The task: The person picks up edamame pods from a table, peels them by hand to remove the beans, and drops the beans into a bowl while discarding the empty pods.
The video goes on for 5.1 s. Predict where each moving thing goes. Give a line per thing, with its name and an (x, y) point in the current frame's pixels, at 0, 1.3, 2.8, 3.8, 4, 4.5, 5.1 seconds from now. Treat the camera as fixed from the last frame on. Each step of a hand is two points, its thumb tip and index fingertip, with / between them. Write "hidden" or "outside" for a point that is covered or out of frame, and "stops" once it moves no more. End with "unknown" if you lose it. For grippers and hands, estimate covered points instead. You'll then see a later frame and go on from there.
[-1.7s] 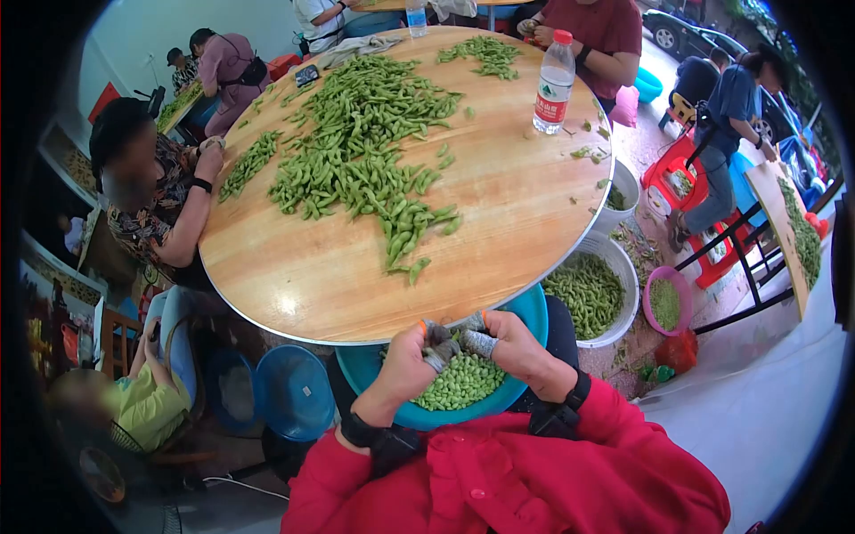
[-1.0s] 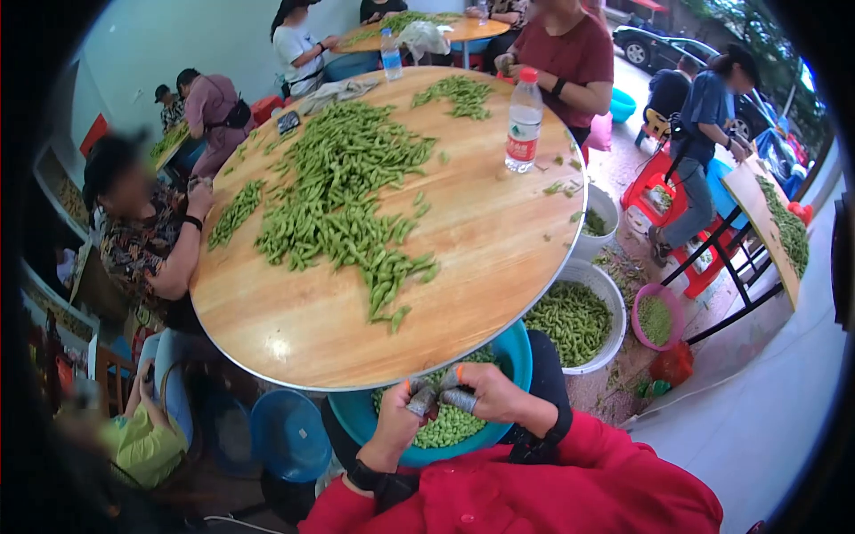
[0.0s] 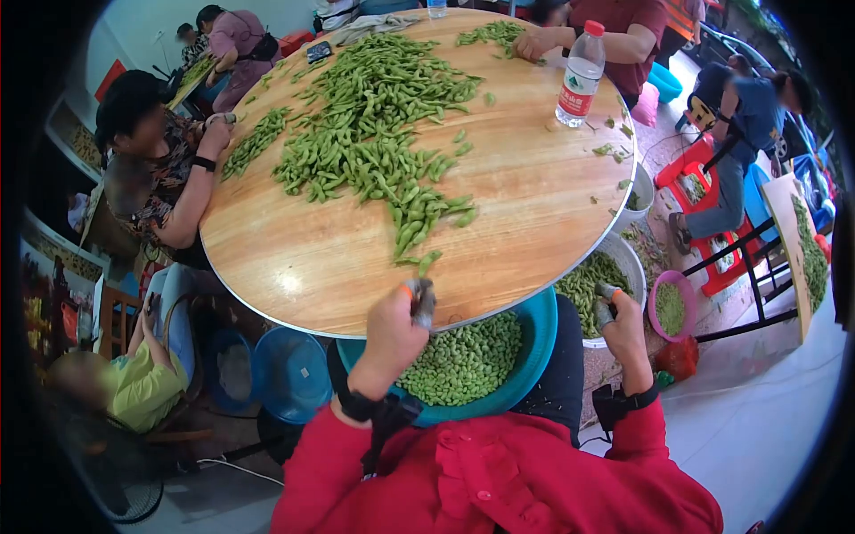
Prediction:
green edamame pod: (427, 262) (467, 335) (469, 339) (498, 330) hidden hidden hidden
green edamame pod: (466, 218) (466, 218) (466, 218) (466, 218) (466, 218) (470, 227) (475, 342)
left hand: (428, 296)/(425, 283) (453, 339)/(464, 342) (446, 332)/(461, 340) (463, 368)/(467, 351) (474, 374)/(487, 360) (472, 237)/(460, 230) (470, 356)/(464, 345)
right hand: (601, 306)/(601, 291) (489, 335)/(476, 304) (479, 351)/(478, 345) (523, 318)/(514, 318) (614, 279)/(615, 269) (575, 293)/(569, 283) (490, 345)/(482, 348)

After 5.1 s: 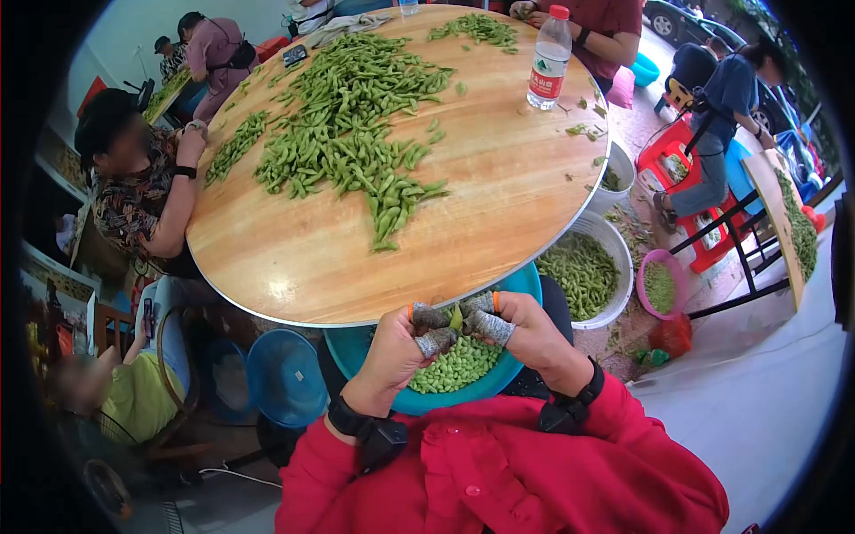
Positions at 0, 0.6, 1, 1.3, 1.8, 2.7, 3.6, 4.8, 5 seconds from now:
green edamame pod: (456, 318) (454, 327) (453, 321) (450, 322) (441, 327) (440, 333) (438, 335) (439, 326) (435, 341)
left hand: (452, 332)/(446, 322) (457, 342)/(449, 330) (454, 334)/(444, 326) (439, 327)/(449, 334) (452, 331)/(453, 320) (432, 332)/(439, 339) (420, 347)/(434, 333) (434, 339)/(435, 326) (431, 342)/(433, 328)
right hand: (471, 319)/(464, 323) (466, 328)/(458, 330) (464, 319)/(456, 322) (465, 322)/(451, 323) (460, 329)/(453, 320) (454, 341)/(452, 338) (451, 331)/(454, 331) (449, 335)/(454, 334) (447, 344)/(451, 341)

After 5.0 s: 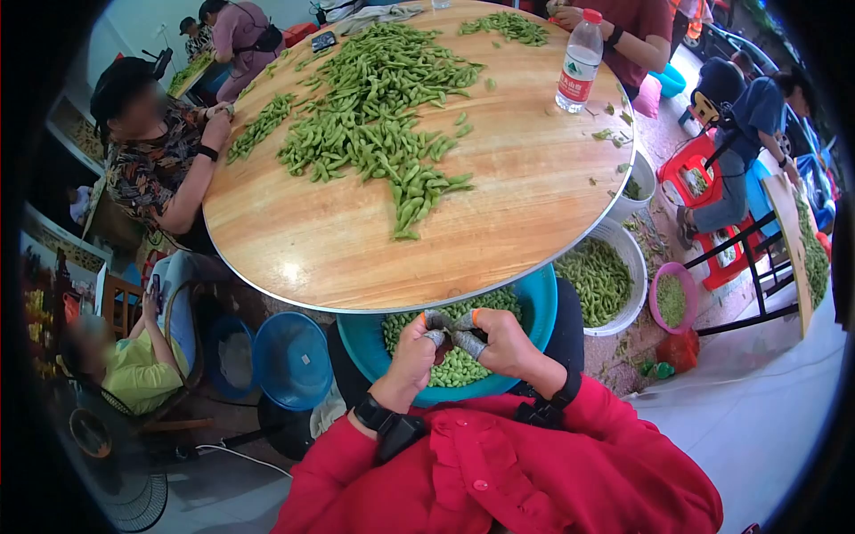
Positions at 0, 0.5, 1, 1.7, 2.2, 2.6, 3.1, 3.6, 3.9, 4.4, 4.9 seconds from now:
green edamame pod: (406, 238) (412, 234) (427, 283) (449, 322) (454, 327) (457, 315) (468, 312) (448, 321) stops
left hand: (445, 335)/(448, 321) (421, 246)/(409, 233) (430, 306)/(418, 276) (452, 340)/(448, 305) (454, 345)/(456, 311) (457, 331)/(448, 318) (455, 330)/(450, 320) (430, 306)/(443, 326) (439, 316)/(446, 320) (433, 317)/(442, 318) (442, 337)/(447, 323)
right hand: (461, 337)/(465, 335) (605, 288)/(606, 274) (469, 303)/(459, 298) (462, 316)/(452, 327) (462, 322)/(458, 329) (465, 316)/(457, 315) (469, 320)/(464, 321) (468, 326)/(469, 323) (460, 326)/(462, 321) (450, 335)/(451, 326) (456, 324)/(456, 328)

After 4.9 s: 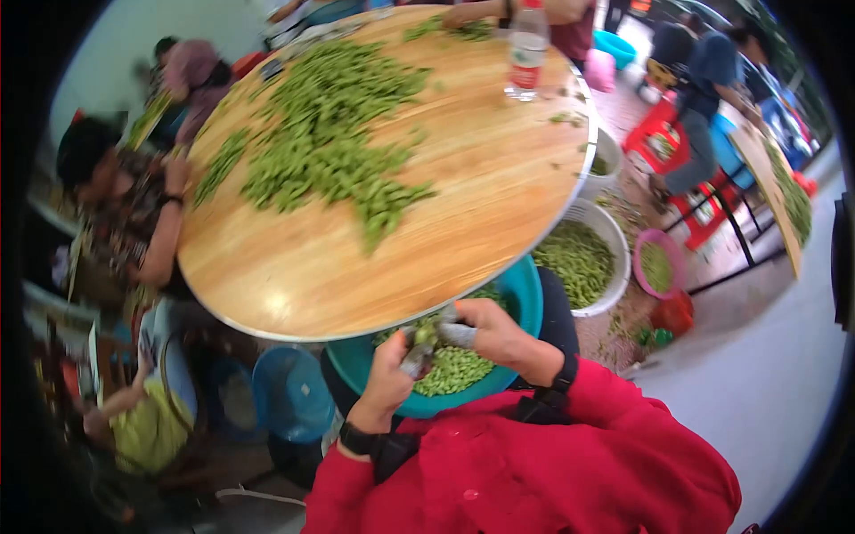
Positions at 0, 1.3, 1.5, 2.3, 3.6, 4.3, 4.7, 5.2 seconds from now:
green edamame pod: (427, 330) (507, 302) hidden hidden hidden hidden hidden hidden
left hand: (429, 347)/(431, 333) (432, 359)/(433, 338) (433, 369)/(439, 355) (442, 347)/(434, 340) (427, 360)/(433, 349) (430, 362)/(433, 350) (442, 348)/(431, 338) (431, 343)/(429, 340)
right hand: (440, 332)/(441, 336) (522, 294)/(520, 289) (587, 275)/(587, 265) (452, 339)/(442, 329) (458, 327)/(456, 339) (456, 334)/(459, 344) (454, 336)/(461, 342) (452, 342)/(452, 336)

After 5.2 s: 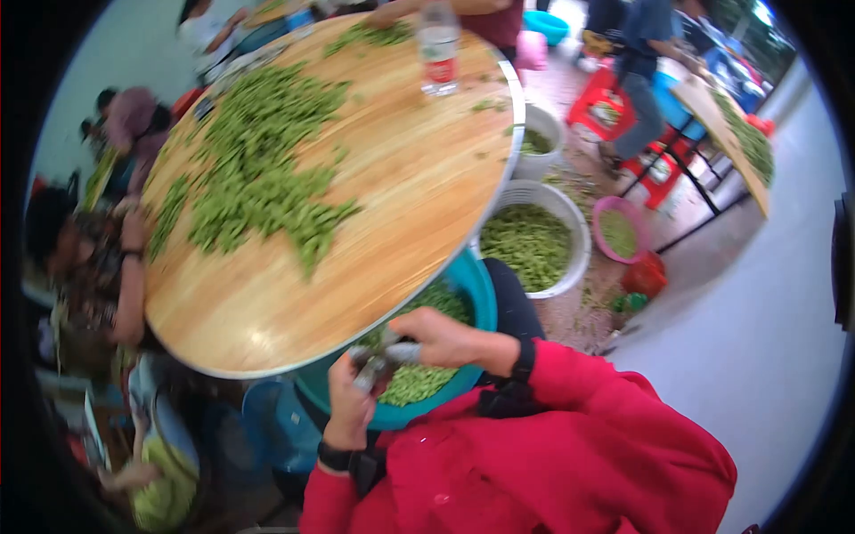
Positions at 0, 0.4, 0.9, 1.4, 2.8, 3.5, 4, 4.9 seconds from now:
green edamame pod: (375, 343) (378, 336) (375, 345) (384, 347) (391, 350) (395, 356) (397, 350) (402, 329)
left hand: (377, 359)/(376, 356) (373, 358)/(373, 350) (381, 353)/(370, 337) (388, 361)/(376, 349) (388, 356)/(383, 349) (394, 363)/(390, 352) (396, 361)/(395, 351) (386, 358)/(388, 342)
right hand: (394, 355)/(395, 349) (390, 329)/(388, 337) (399, 337)/(396, 341) (391, 342)/(392, 349) (398, 357)/(397, 354) (403, 359)/(407, 358) (403, 349)/(404, 350) (404, 328)/(403, 330)

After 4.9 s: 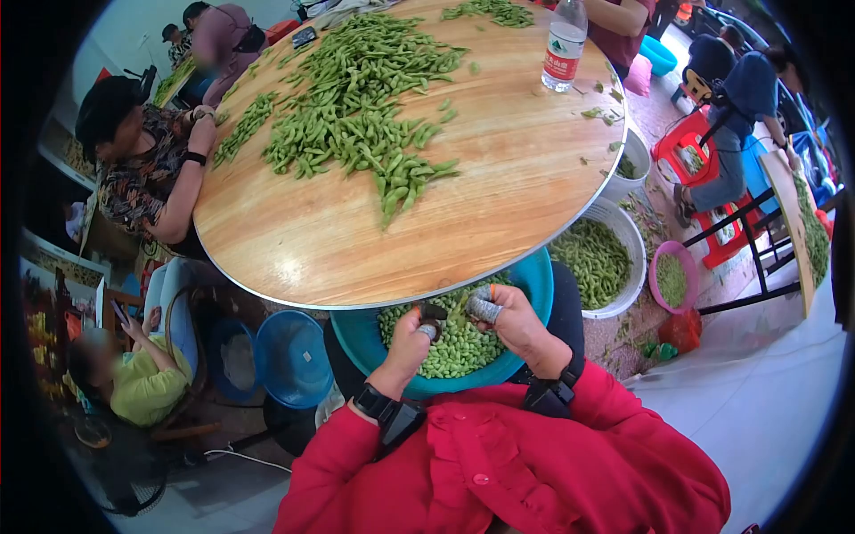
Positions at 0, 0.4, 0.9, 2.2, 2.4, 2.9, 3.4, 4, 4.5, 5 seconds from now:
green edamame pod: (466, 304) (565, 258) hidden hidden hidden hidden hidden hidden hidden hidden
green edamame pod: hidden hidden (417, 201) (452, 292) (456, 288) (457, 293) (457, 295) (443, 307) (445, 305) (438, 317)
left hand: (436, 328)/(444, 313) (432, 314)/(433, 302) (416, 214)/(411, 197) (438, 302)/(438, 284) (441, 304)/(431, 279) (447, 309)/(433, 288) (451, 315)/(441, 304) (416, 296)/(445, 310) (444, 321)/(447, 314) (446, 323)/(439, 314)
right hand: (469, 304)/(467, 305) (577, 258)/(575, 246) (563, 265)/(554, 260) (476, 294)/(465, 297) (467, 298)/(460, 309) (464, 300)/(455, 304) (466, 300)/(458, 300) (469, 311)/(450, 310) (461, 312)/(445, 316) (449, 327)/(451, 325)

